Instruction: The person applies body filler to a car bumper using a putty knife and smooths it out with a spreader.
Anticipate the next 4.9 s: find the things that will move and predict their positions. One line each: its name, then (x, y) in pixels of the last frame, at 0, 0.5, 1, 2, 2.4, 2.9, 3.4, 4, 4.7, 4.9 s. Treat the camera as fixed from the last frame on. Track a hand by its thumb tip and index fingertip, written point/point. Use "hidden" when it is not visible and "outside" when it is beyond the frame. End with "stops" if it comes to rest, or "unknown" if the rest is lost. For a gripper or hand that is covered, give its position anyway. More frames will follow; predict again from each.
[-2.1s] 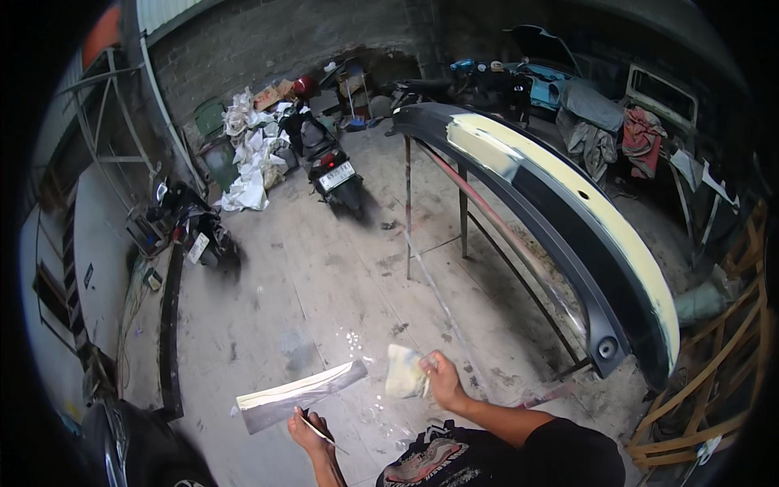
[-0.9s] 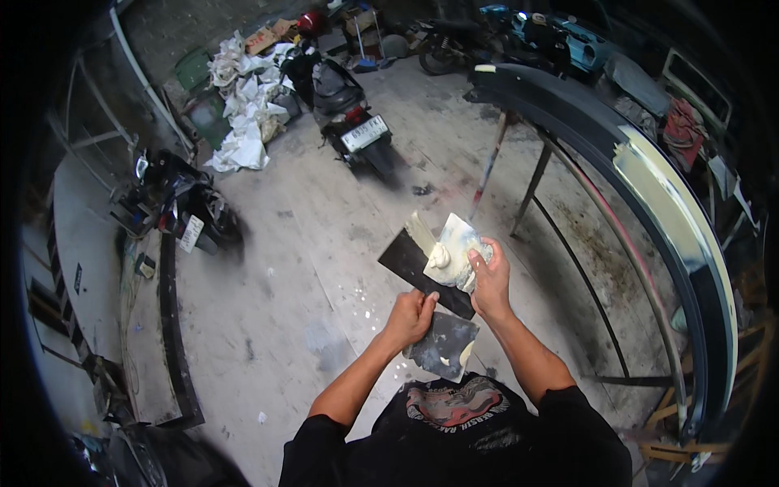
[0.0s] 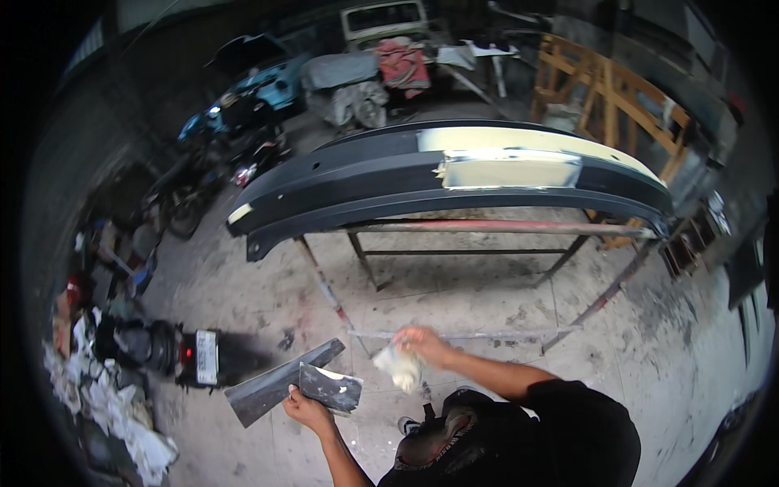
long flat metal spreader blade: (280, 384) (298, 347) (340, 394) (372, 332) (330, 305) (312, 288) (313, 301) (314, 308) (305, 291) (315, 300)
wide dark metal putty knife: (330, 387) (361, 356) (382, 321) (409, 281) (385, 268) (377, 262) (376, 267) (374, 272) (369, 250) (373, 264)
small cream-coated putty spreader: (399, 365) (399, 402) (421, 367) (435, 267) (400, 264) (413, 274) (469, 167) (456, 164) (455, 194) (446, 189)
left hand: (289, 386)/(302, 390) (309, 348)/(317, 353) (337, 369)/(336, 353) (400, 298)/(415, 285) (370, 282)/(389, 274) (357, 266)/(380, 258) (357, 275)/(376, 264) (357, 279)/(374, 269) (351, 260)/(371, 249) (355, 273)/(373, 256)
right hand: (396, 349)/(390, 340) (378, 368)/(379, 378) (401, 335)/(395, 339) (446, 298)/(434, 280) (392, 305)/(387, 277) (421, 296)/(409, 266) (482, 198)/(466, 159) (466, 185)/(456, 161) (460, 227)/(447, 195) (452, 216)/(440, 186)

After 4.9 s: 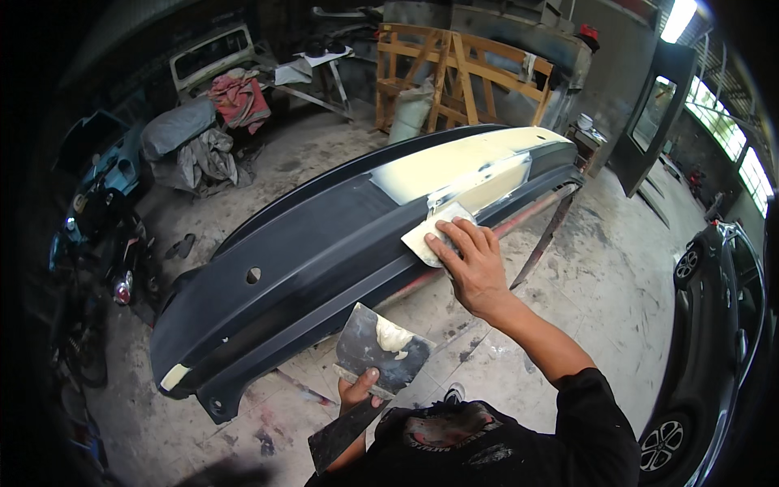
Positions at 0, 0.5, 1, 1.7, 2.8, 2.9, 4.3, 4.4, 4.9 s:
long flat metal spreader blade: (351, 425) (350, 429) (349, 431) (369, 408) (366, 408) (366, 407) (408, 382) (412, 379) (446, 366)
wide dark metal putty knife: (382, 351) (378, 358) (381, 362) (390, 337) (376, 340) (376, 339) (430, 322) (434, 320) (469, 304)
small cream-coated putty spreader: (436, 236) (426, 247) (420, 267) (460, 296) (458, 236) (458, 236) (500, 310) (504, 288) (529, 288)
left hand: (373, 372)/(371, 341) (369, 380)/(364, 348) (372, 381)/(368, 349) (376, 354)/(382, 327) (367, 357)/(369, 332) (368, 356)/(368, 331) (421, 334)/(422, 310) (424, 331)/(425, 309) (461, 318)/(460, 303)
right hand: (451, 262)/(432, 236) (439, 272)/(423, 246) (452, 278)/(428, 264) (479, 321)/(465, 301) (474, 265)/(457, 241) (475, 265)/(457, 242) (512, 315)/(498, 297) (519, 309)/(506, 290) (542, 297)/(533, 282)

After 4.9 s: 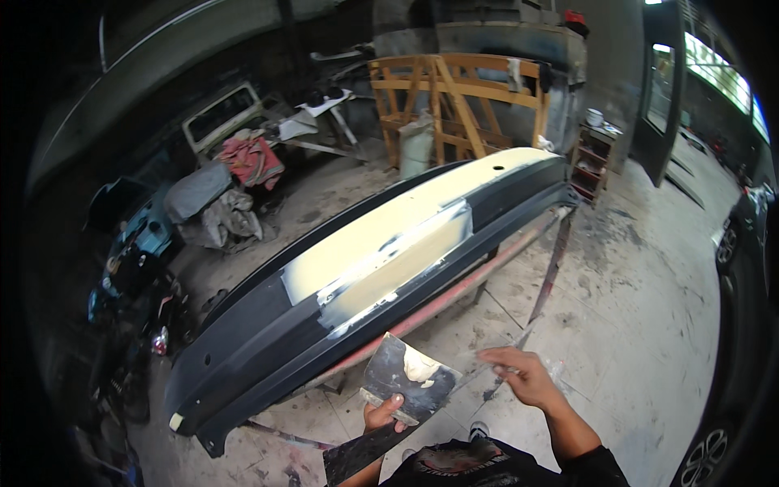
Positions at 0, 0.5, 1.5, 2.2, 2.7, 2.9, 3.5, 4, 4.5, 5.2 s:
long flat metal spreader blade: (377, 440) (409, 443) (496, 379) (531, 310) (571, 275) (593, 259) (593, 222) (584, 191) (602, 178) (621, 200)
wide dark metal putty knife: (409, 380) (426, 369) (532, 308) (559, 248) (578, 230) (597, 217) (589, 186) (561, 161) (568, 174) (611, 211)
small cream-coated putty spreader: (477, 362) (498, 327) (587, 315) (592, 245) (601, 225) (620, 211) (607, 181) (563, 144) (549, 161) (594, 211)
left hand: (395, 396)/(402, 378) (420, 388)/(421, 373) (532, 326)/(535, 316) (561, 258)/(564, 260) (582, 239)/(580, 238) (600, 224)/(598, 225) (594, 190)/(591, 193) (569, 166)/(567, 167) (578, 171)/(567, 179) (616, 202)/(608, 218)
right hand: (496, 371)/(482, 355) (515, 330)/(497, 325) (606, 312)/(588, 313) (602, 248)/(591, 249) (612, 224)/(602, 230) (629, 209)/(619, 215) (613, 177)/(607, 183) (572, 138)/(560, 140) (551, 159)/(532, 153) (560, 180)/(543, 168)

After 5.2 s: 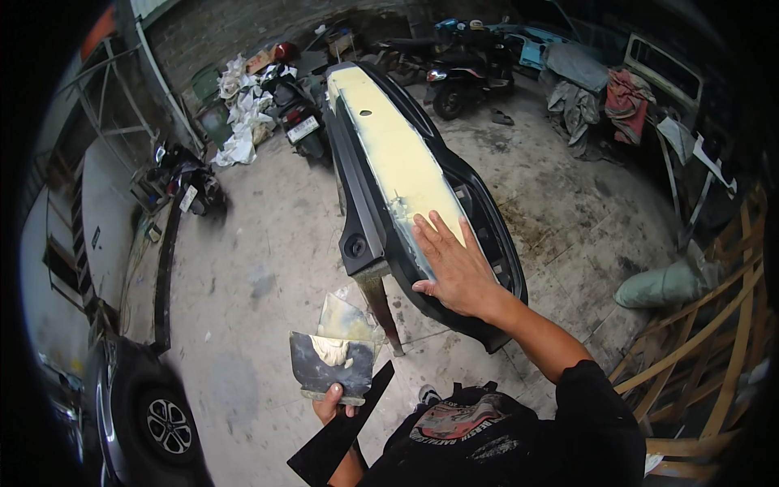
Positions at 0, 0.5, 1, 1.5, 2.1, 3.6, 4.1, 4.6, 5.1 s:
long flat metal spreader blade: (346, 427) (375, 428) (439, 429) (454, 442) (441, 438) (414, 438) (361, 427) (325, 428) (360, 431)
wide dark metal putty knife: (332, 366) (363, 356) (424, 352) (462, 350) (412, 338) (403, 352) (391, 323) (316, 314) (370, 331)
small cream-coated putty spreader: (347, 324) (370, 305) (422, 303) (461, 305) (472, 318) (435, 230) (440, 315) (458, 272) (410, 275)
left hand: (333, 385)/(336, 361) (361, 375)/(359, 348) (425, 375)/(405, 346) (457, 375)/(439, 349) (423, 364)/(423, 353) (405, 375)/(400, 363) (396, 353)/(399, 320) (326, 345)/(325, 322) (373, 341)/(378, 345)
right hand: (415, 281)/(419, 224) (428, 295)/(416, 247) (465, 301)/(445, 270) (490, 304)/(466, 303) (491, 309)/(468, 296) (469, 241)/(441, 229) (469, 326)/(435, 328) (485, 285)/(459, 260) (437, 269)/(419, 246)

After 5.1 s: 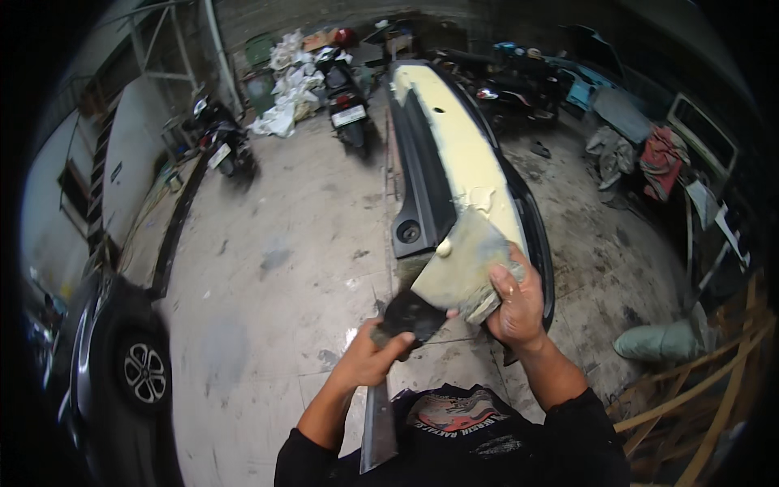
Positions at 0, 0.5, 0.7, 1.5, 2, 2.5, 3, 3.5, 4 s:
long flat metal spreader blade: (377, 420) (346, 404) (351, 404) (535, 450) (534, 420) (499, 419) (554, 429) (556, 380) (473, 217)
wide dark metal putty knife: (413, 318) (395, 318) (419, 327) (595, 412) hidden hidden hidden hidden hidden
small cream-coated putty spreader: (467, 268) (501, 257) (524, 291) (611, 406) hidden hidden hidden hidden hidden
left hand: (410, 329)/(412, 334) (386, 339)/(392, 332) (405, 349)/(411, 333) (575, 415)/(571, 413) (545, 411)/(536, 421) (511, 405)/(507, 411) (558, 418)/(559, 413) (536, 391)/(549, 377) (432, 230)/(448, 211)
right hand: (496, 267)/(479, 243) (521, 287)/(505, 257) (542, 321)/(526, 292) (588, 430)/(600, 410) unknown

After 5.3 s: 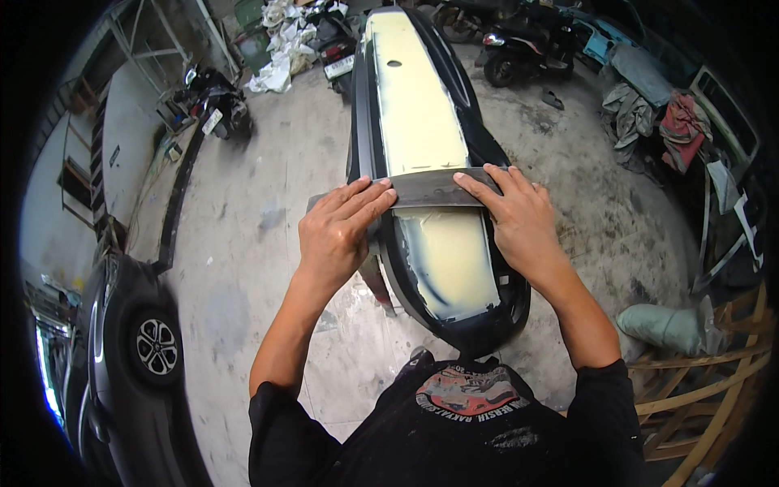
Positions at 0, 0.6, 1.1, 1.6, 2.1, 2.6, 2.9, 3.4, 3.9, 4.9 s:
long flat metal spreader blade: (424, 189) (442, 284) (463, 320) (429, 194) (456, 239) (433, 180) (441, 229) (413, 163) (420, 139) (417, 122)
left hand: (364, 210)/(388, 194) (398, 315)/(411, 302) (418, 351)/(429, 341) (385, 221)/(405, 199) (405, 263)/(433, 242) (366, 199)/(399, 180) (377, 244)/(404, 230) (351, 191)/(377, 168) (357, 155)/(388, 137) (363, 133)/(386, 121)
right hand: (499, 205)/(463, 175) (515, 285)/(479, 264) (523, 316)/(492, 303) (512, 210)/(474, 180) (537, 257)/(507, 225) (513, 201)/(477, 173) (531, 248)/(490, 220) (489, 176)/(453, 151) (501, 159)/(464, 131) (490, 135)/(456, 118)

